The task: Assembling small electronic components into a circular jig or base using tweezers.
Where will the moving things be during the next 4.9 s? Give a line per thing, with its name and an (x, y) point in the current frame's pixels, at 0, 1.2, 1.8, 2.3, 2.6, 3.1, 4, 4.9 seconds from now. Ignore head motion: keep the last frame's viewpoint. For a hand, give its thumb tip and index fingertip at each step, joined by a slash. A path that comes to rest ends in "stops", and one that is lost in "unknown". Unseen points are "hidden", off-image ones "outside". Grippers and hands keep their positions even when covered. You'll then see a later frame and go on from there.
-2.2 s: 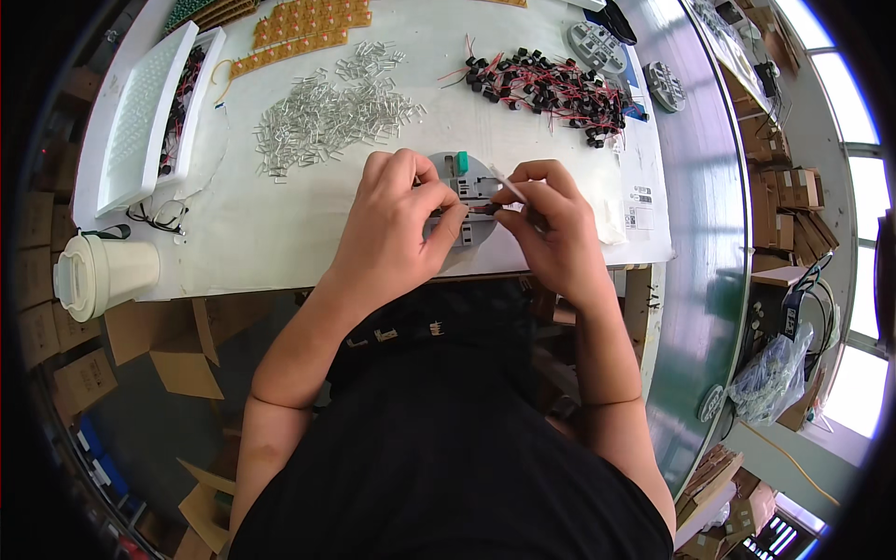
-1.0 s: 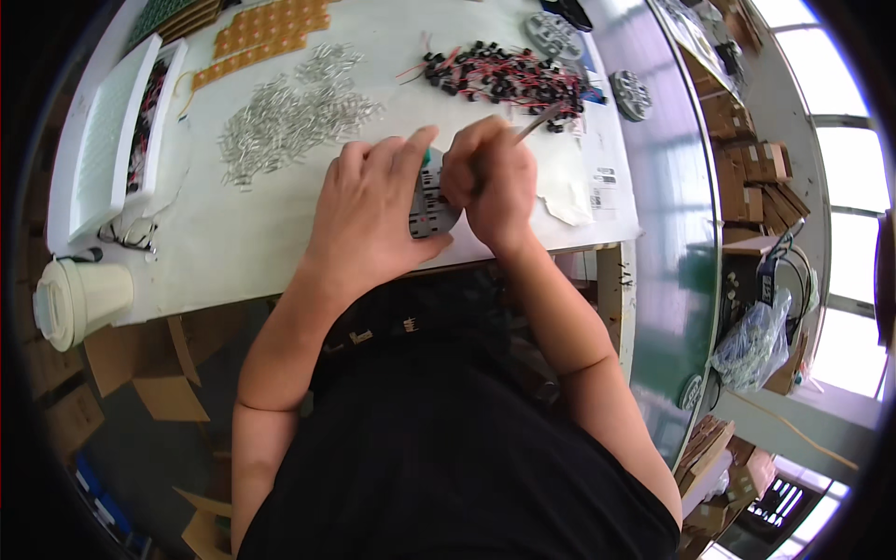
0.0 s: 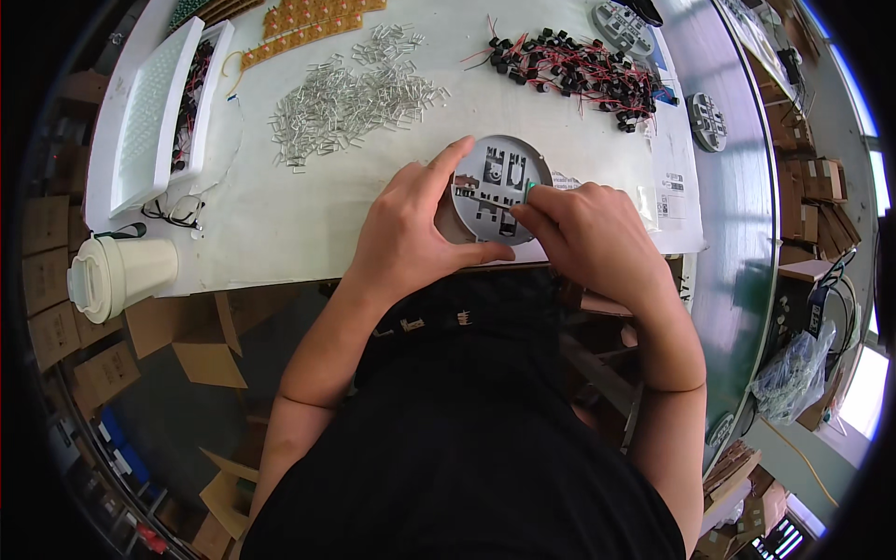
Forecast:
small flat screwdriver: (501, 206) (498, 200) (487, 194) (489, 194) (497, 198) (479, 195) (793, 174) (510, 181)
round gray plastic base: (500, 189) (497, 187) (493, 194) (498, 194) (503, 196) (511, 189) (754, 160) (752, 203)
round gray plastic base: (707, 122) (707, 122) (707, 122) (707, 122) (707, 122) (707, 122) (707, 122) (463, 176)
green terminal block: hidden hidden hidden hidden hidden hidden (475, 174) (438, 147)
left hand: (502, 251)/(470, 139) (505, 253)/(468, 138) (509, 254)/(470, 140) (508, 255)/(471, 141) (506, 252)/(470, 140) (498, 249)/(470, 137) (474, 180)/(480, 162) (460, 235)/(459, 149)
right hand: (521, 214)/(545, 223) (515, 210)/(535, 220) (513, 204)/(532, 213) (514, 206)/(532, 215) (521, 211)/(535, 219) (499, 211)/(524, 219) (767, 161)/(771, 165) (530, 184)/(522, 171)

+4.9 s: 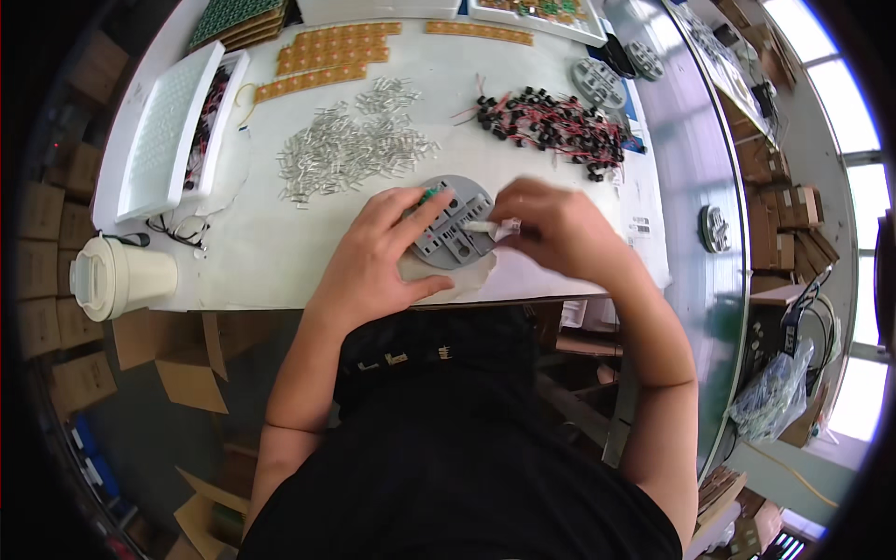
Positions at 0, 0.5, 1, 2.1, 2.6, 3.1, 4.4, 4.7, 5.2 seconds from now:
small flat screwdriver: (490, 227) (444, 119) (515, 162) (544, 172) (536, 177) (629, 194) (571, 233) (575, 224) (542, 229)
round gray plastic base: (451, 221) (454, 235) (471, 238) (473, 240) (484, 240) (485, 241) (473, 209) (473, 209) (476, 228)
green terminal block: (428, 195) (434, 198) (445, 195) (451, 213) (471, 212) (488, 212) (486, 195) stops
black buzzer with red wires: hidden hidden hidden hidden hidden hidden (515, 245) (528, 230) (510, 241)
left hand: (444, 274)/(447, 197) (456, 285)/(454, 202) (481, 286)/(463, 196) (467, 232)/(456, 192) (479, 219)/(476, 200) (495, 241)/(490, 185) (496, 235)/(504, 243) (513, 241)/(515, 239) (468, 243)/(461, 237)
right hand: (508, 229)/(501, 217) (454, 152)/(458, 141) (491, 202)/(503, 201) (510, 185)/(515, 196) (512, 193)/(515, 200) (611, 180)/(613, 181) (515, 246)/(517, 221) (523, 244)/(522, 224) (510, 252)/(519, 235)

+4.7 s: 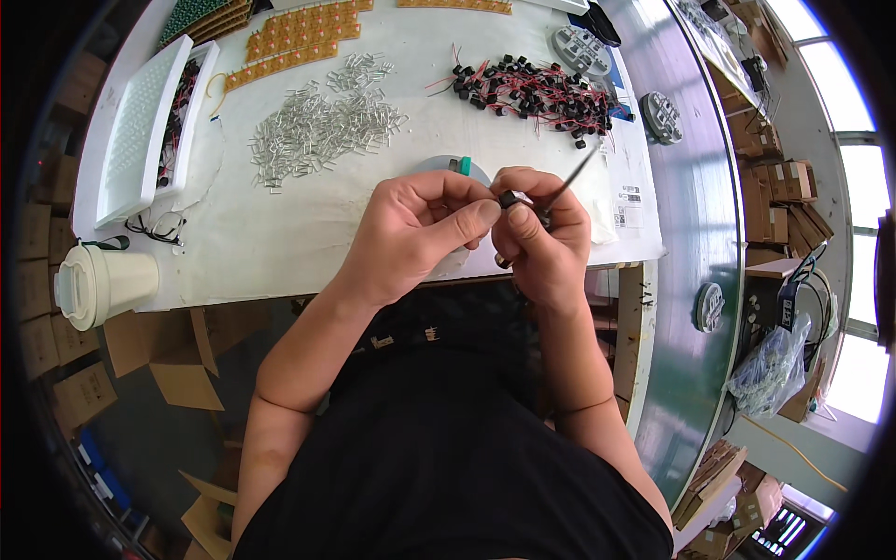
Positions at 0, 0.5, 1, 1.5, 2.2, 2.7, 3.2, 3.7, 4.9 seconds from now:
small flat screwdriver: (560, 192) (526, 200) (497, 205) (503, 200) (679, 210) (469, 216) (457, 215) (450, 215) hidden
round gray plastic base: (451, 182) (455, 202) (450, 208) (449, 209) (450, 210) (457, 209) stops
green terminal block: (463, 165) (464, 167) (468, 170) (466, 170) (480, 193) (489, 209) hidden hidden hidden
black buzzer with red wires: (510, 200) (492, 214) (477, 219) (483, 219) hidden hidden hidden hidden hidden
left hand: (493, 212)/(496, 210) (448, 217)/(441, 212) (460, 251)/(453, 173) (462, 252)/(444, 168) (460, 241)/(466, 141) (448, 266)/(428, 165) (459, 266)/(428, 166) (460, 268)/(429, 170) (411, 235)/(410, 188)
right hand: (505, 215)/(503, 194) (494, 226)/(502, 207) (487, 229)/(495, 214) (496, 200)/(507, 209) (660, 186)/(612, 220) (488, 225)/(510, 234) (478, 224)/(502, 235) (474, 234)/(488, 237) (454, 262)/(479, 235)

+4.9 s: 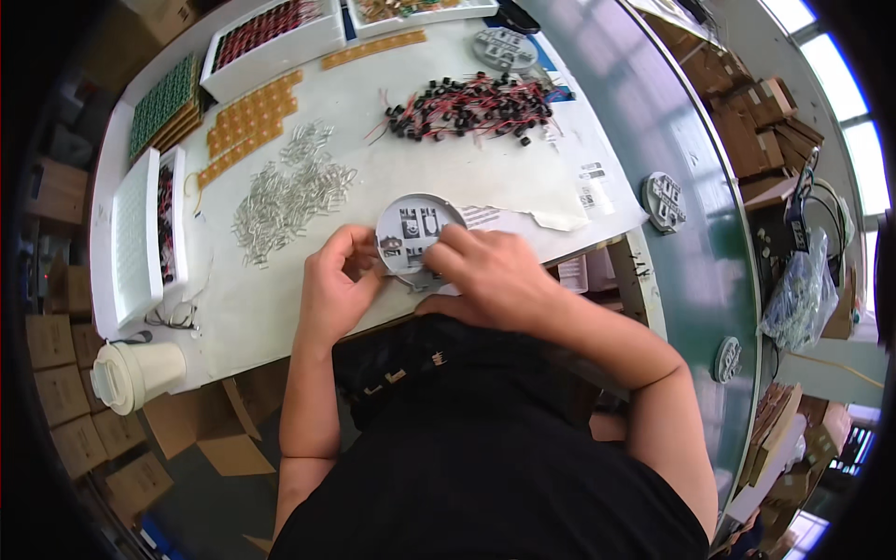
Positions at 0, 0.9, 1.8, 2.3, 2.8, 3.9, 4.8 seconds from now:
small flat screwdriver: hidden (425, 242) (727, 157) (706, 257) (540, 108) (522, 212) (504, 215)
round gray plastic base: (421, 238) (424, 229) (710, 145) (681, 271) stops
round gray plastic base: (664, 202) (664, 202) (664, 202) (691, 260) (419, 251) (400, 218) (400, 218)
green terminal block: hidden hidden (354, 245) (372, 230) (394, 213) hidden (413, 253)
black buzzer with red wires: hidden hidden hidden hidden (525, 129) (464, 225) (452, 240)
left hand: (392, 270)/(380, 226) (396, 263)/(382, 250) (355, 247)/(360, 234) (376, 249)/(376, 233) (428, 291)/(418, 207) (444, 235)/(439, 229) (439, 253)/(438, 255)
right hand: (432, 284)/(450, 254) (441, 249)/(469, 242) (710, 150)/(710, 164) (674, 278)/(684, 273) (519, 146)/(525, 129) (462, 236)/(462, 215) (451, 259)/(447, 233)

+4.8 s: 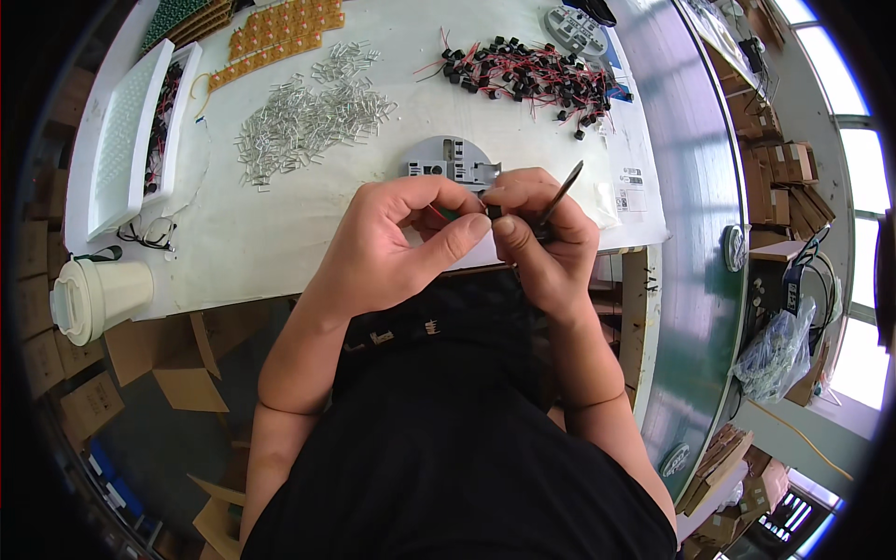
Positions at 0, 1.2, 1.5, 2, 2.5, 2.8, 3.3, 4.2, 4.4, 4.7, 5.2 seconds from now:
small flat screwdriver: (554, 200) (575, 154) (532, 169) (462, 91) (379, 61) (384, 67) (395, 75) (439, 78) (436, 103) (442, 118) (449, 130)
round gray plastic base: (448, 171) (448, 186) (445, 186) (450, 189) (450, 190) (445, 197) (433, 200) stops
black buzzer with red wires: (493, 211) (484, 195) (483, 196) (483, 197) (485, 200) (478, 206) (470, 204) stops
left hand: (480, 222)/(474, 224) (459, 200)/(442, 145) (461, 204)/(447, 146) (462, 204)/(440, 150) (466, 206)/(442, 156) (458, 220)/(434, 159) (436, 251)/(421, 167) (436, 250)/(413, 160) stops
right hand: (485, 231)/(489, 203) (546, 131)/(511, 164) (496, 146)/(487, 177) (439, 75)/(439, 89) (385, 86)/(378, 80) (388, 89)/(383, 83) (404, 96)/(400, 89) (450, 118)/(462, 123) (452, 138)/(464, 145) (453, 156)/(469, 163) (445, 148)/(472, 156)

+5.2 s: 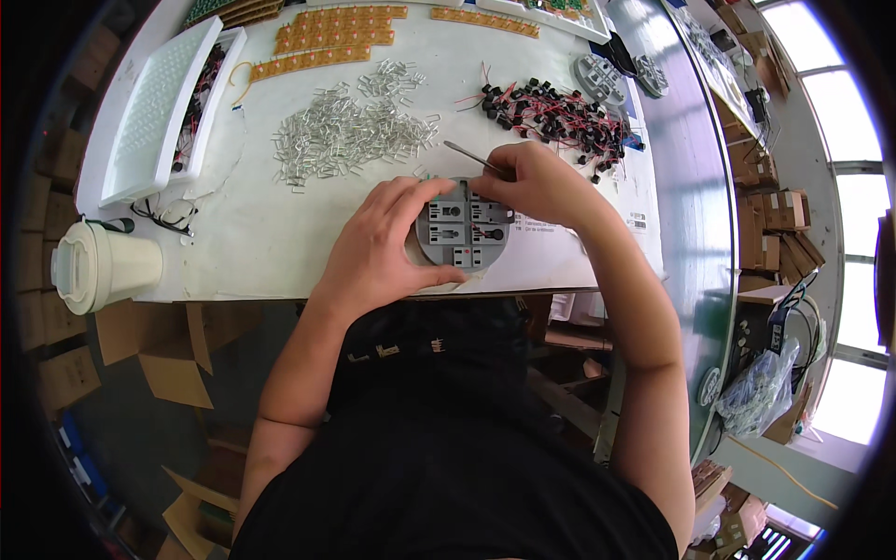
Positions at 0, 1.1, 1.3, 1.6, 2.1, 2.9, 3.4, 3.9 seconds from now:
small flat screwdriver: (480, 161) (550, 175) (565, 181) (515, 214) (482, 216) stops
round gray plastic base: (463, 225) (476, 229) (488, 226) (485, 198) (489, 207) stops
green terminal block: hidden (465, 183) (483, 188) (517, 197) hidden hidden hidden hidden
left hand: (458, 272)/(448, 187) (469, 248)/(483, 196) (480, 264)/(510, 195) (472, 258)/(465, 193) (472, 266)/(470, 166) stops
right hand: (476, 178)/(497, 188) (551, 158)/(518, 175) (576, 158)/(540, 163) (530, 212)/(537, 224) (502, 219)/(533, 234) unknown

